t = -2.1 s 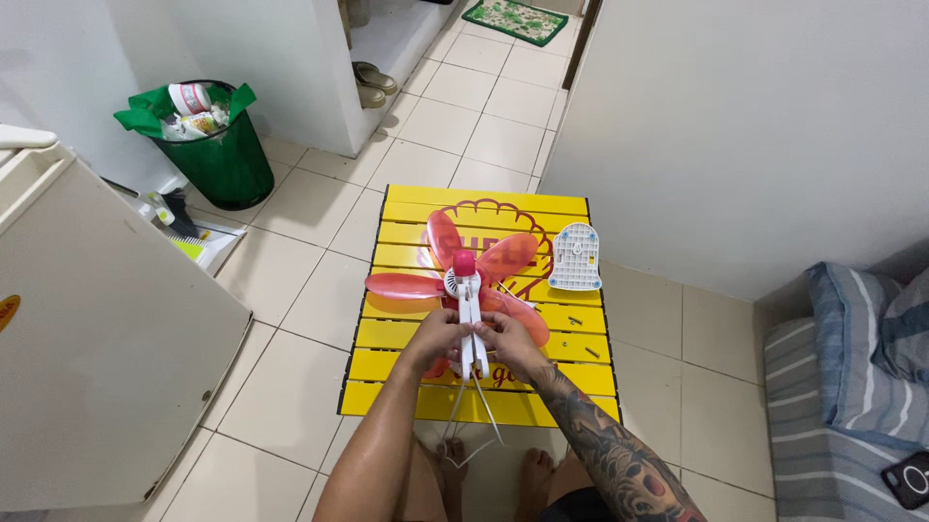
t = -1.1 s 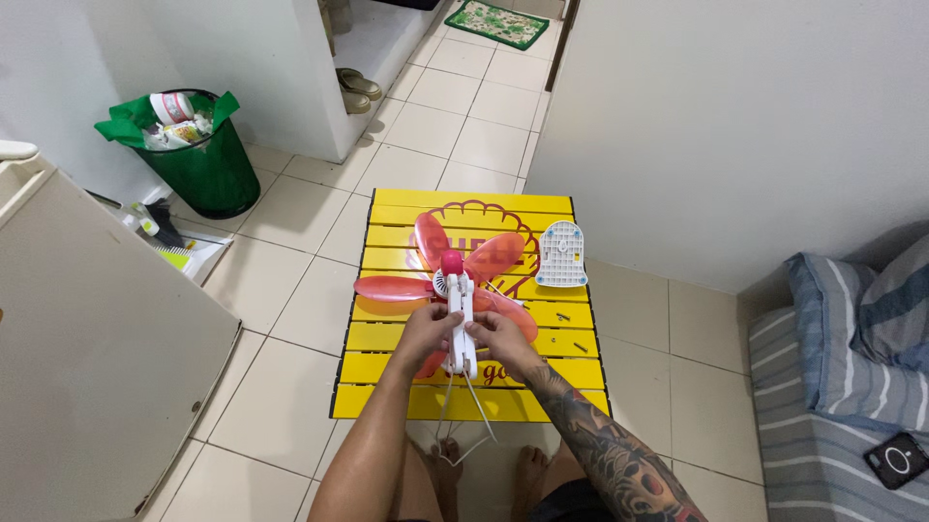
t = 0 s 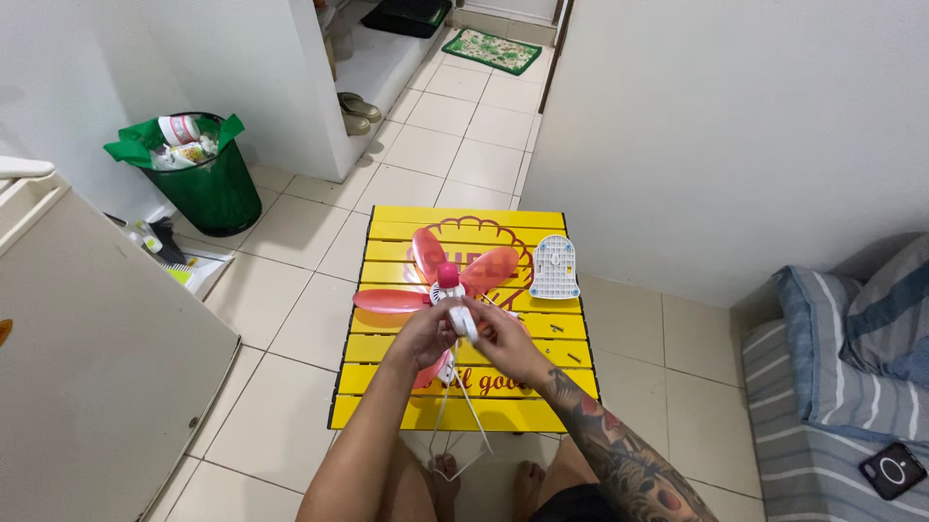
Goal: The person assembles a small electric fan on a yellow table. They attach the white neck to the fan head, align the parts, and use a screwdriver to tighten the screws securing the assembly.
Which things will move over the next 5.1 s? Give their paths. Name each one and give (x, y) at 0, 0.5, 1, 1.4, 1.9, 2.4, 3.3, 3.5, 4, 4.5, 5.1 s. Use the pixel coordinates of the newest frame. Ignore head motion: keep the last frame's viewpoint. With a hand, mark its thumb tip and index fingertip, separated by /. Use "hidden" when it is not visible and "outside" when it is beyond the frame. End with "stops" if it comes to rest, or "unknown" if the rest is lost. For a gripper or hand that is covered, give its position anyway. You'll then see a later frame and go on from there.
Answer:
white plastic fan neck half: (456, 318) (450, 311) (454, 329) (437, 332) (439, 333) (441, 330) (454, 335) stops
white plastic fan neck half: (467, 319) (465, 307) (467, 326) (470, 331) (468, 332) (466, 331) (466, 344) (470, 340) (471, 338) (465, 335) (461, 335)
left hand: (454, 297)/(466, 304) (444, 294)/(456, 333) (453, 316)/(460, 323) (443, 313)/(443, 325) (451, 317)/(446, 319) (447, 312)/(450, 319) (464, 314)/(453, 321) (444, 304)/(455, 323) (452, 315)/(453, 314) stops
right hand: (471, 338)/(466, 300) (461, 323)/(458, 314) (461, 329)/(458, 337) (470, 330)/(463, 331) (470, 330)/(462, 330) (470, 329)/(465, 322) (463, 330)/(450, 325) (472, 328)/(459, 325) (468, 326)/(460, 333) (464, 322)/(458, 317) (456, 324)/(454, 321)

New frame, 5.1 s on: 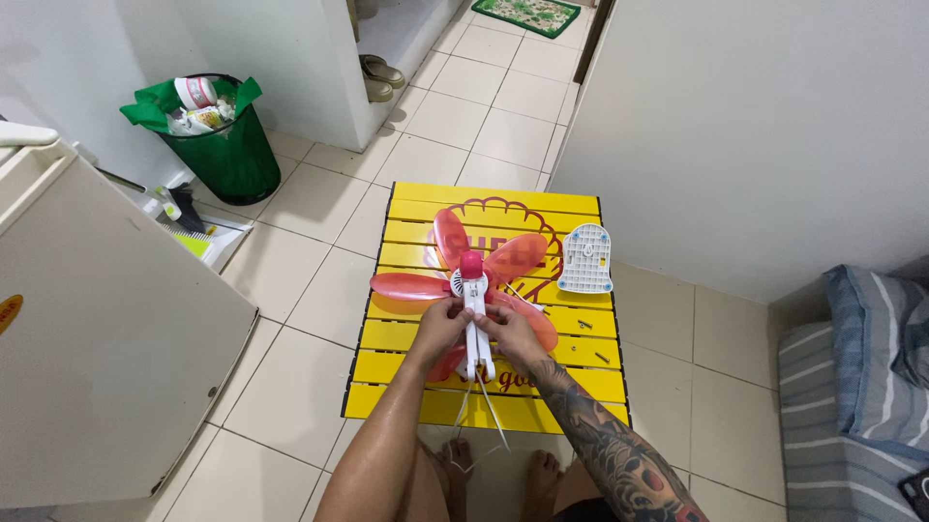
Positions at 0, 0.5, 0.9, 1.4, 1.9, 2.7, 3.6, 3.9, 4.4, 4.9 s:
white plastic fan neck half: (470, 331) (471, 329) (471, 326) (470, 328) (469, 329) (464, 326) (457, 344) (458, 341) (463, 323) (461, 322)
left hand: (470, 309)/(471, 303) (472, 310)/(471, 301) (471, 308)/(471, 306) (471, 310)/(474, 307) (470, 314)/(469, 300) (465, 307)/(469, 306) (460, 318)/(474, 336) (460, 315)/(476, 333) (461, 307)/(455, 309) (459, 301)/(460, 300)
right hand: (478, 316)/(475, 311) (479, 315)/(477, 312) (482, 313)/(477, 312) (481, 315)/(475, 314) (482, 317)/(476, 314) (485, 318)/(472, 324) (479, 326)/(474, 319) (480, 331)/(469, 320) (474, 345)/(465, 315) (479, 339)/(474, 321)

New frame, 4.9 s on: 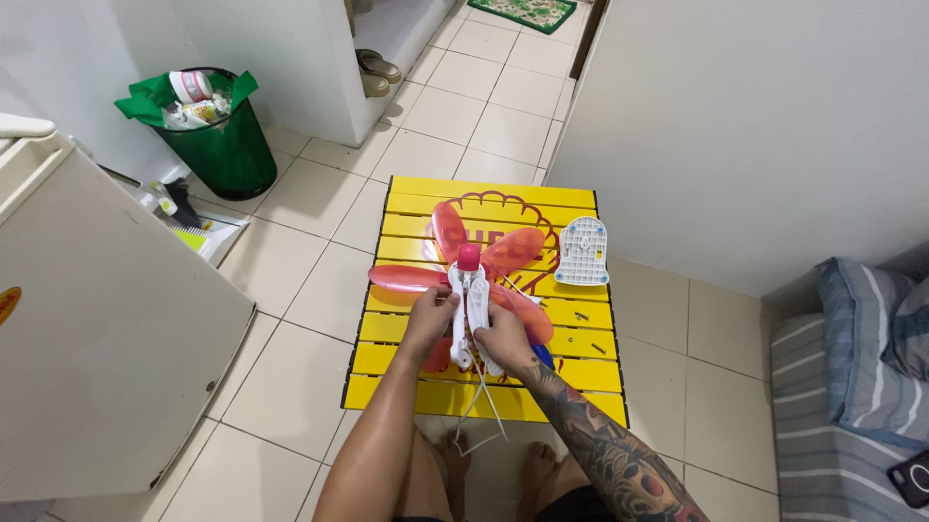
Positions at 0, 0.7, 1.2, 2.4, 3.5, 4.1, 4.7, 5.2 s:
right hand: (477, 331)/(471, 313) (476, 318)/(467, 300) (473, 316)/(466, 296) stops

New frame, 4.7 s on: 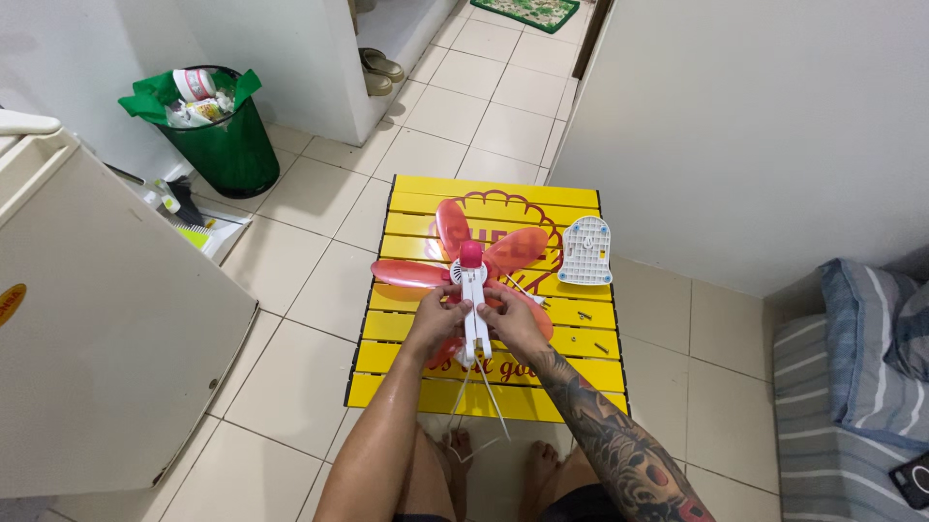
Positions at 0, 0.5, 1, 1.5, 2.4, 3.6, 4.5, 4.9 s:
left hand: (468, 302)/(464, 290) (469, 301)/(464, 288) (471, 301)/(466, 291) (472, 305)/(468, 296) (474, 294)/(480, 306) stops
right hand: (481, 307)/(481, 295) (479, 308)/(479, 295) (479, 306)/(479, 298) (477, 309)/(477, 302) (494, 327)/(482, 321) (480, 353)/(470, 353) (478, 352)/(467, 355) (486, 349)/(478, 357)

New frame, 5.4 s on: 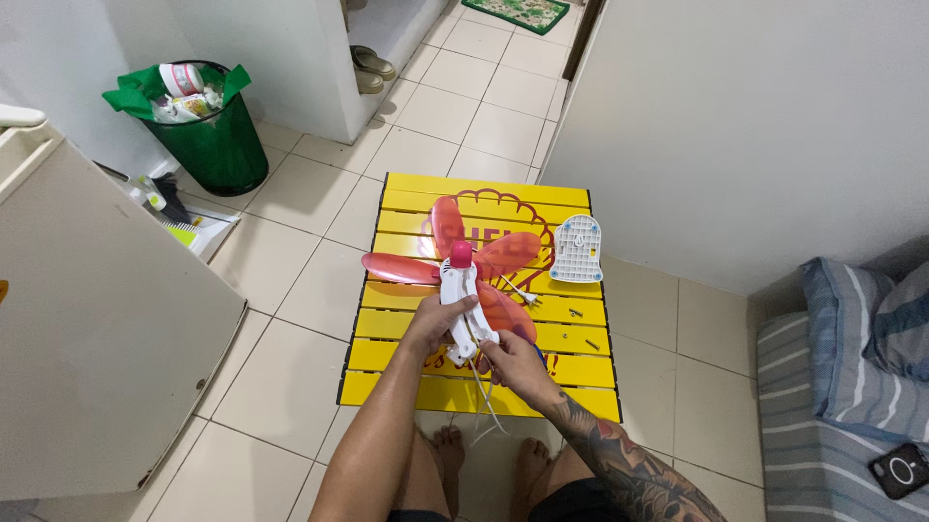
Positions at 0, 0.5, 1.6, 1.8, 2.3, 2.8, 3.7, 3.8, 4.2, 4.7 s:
left hand: (472, 300)/(470, 301) (465, 298)/(468, 303) (448, 283)/(468, 276) (455, 288)/(465, 280) (453, 300)/(458, 302) (458, 297)/(464, 296) (453, 285)/(457, 297) (450, 288)/(454, 301) (455, 291)/(460, 292) (452, 293)/(456, 288)
right hand: (484, 343)/(485, 354) (508, 338)/(487, 346) (505, 313)/(488, 295) (493, 315)/(478, 312) (481, 323)/(474, 322) (476, 323)/(467, 321) (474, 327)/(462, 328) (474, 327)/(463, 329) (477, 323)/(459, 321) (484, 323)/(464, 327)

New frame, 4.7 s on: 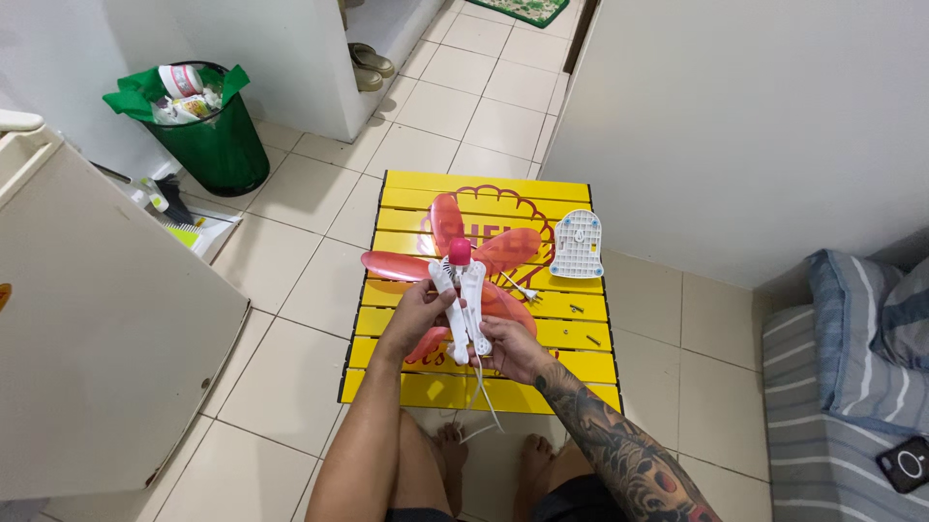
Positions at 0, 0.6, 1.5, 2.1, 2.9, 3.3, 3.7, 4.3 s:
left hand: (452, 292)/(456, 286) (460, 295)/(466, 287) (453, 290)/(461, 290) (455, 288)/(462, 291) (462, 294)/(457, 301) (463, 298)/(460, 304) (465, 297)/(469, 306) (472, 290)/(476, 305)
right hand: (485, 321)/(464, 325) (486, 327)/(467, 313) (485, 318)/(476, 287) (477, 318)/(465, 304) (468, 326)/(467, 306) (467, 325)/(467, 307) (464, 324)/(467, 303) (478, 308)/(464, 308)

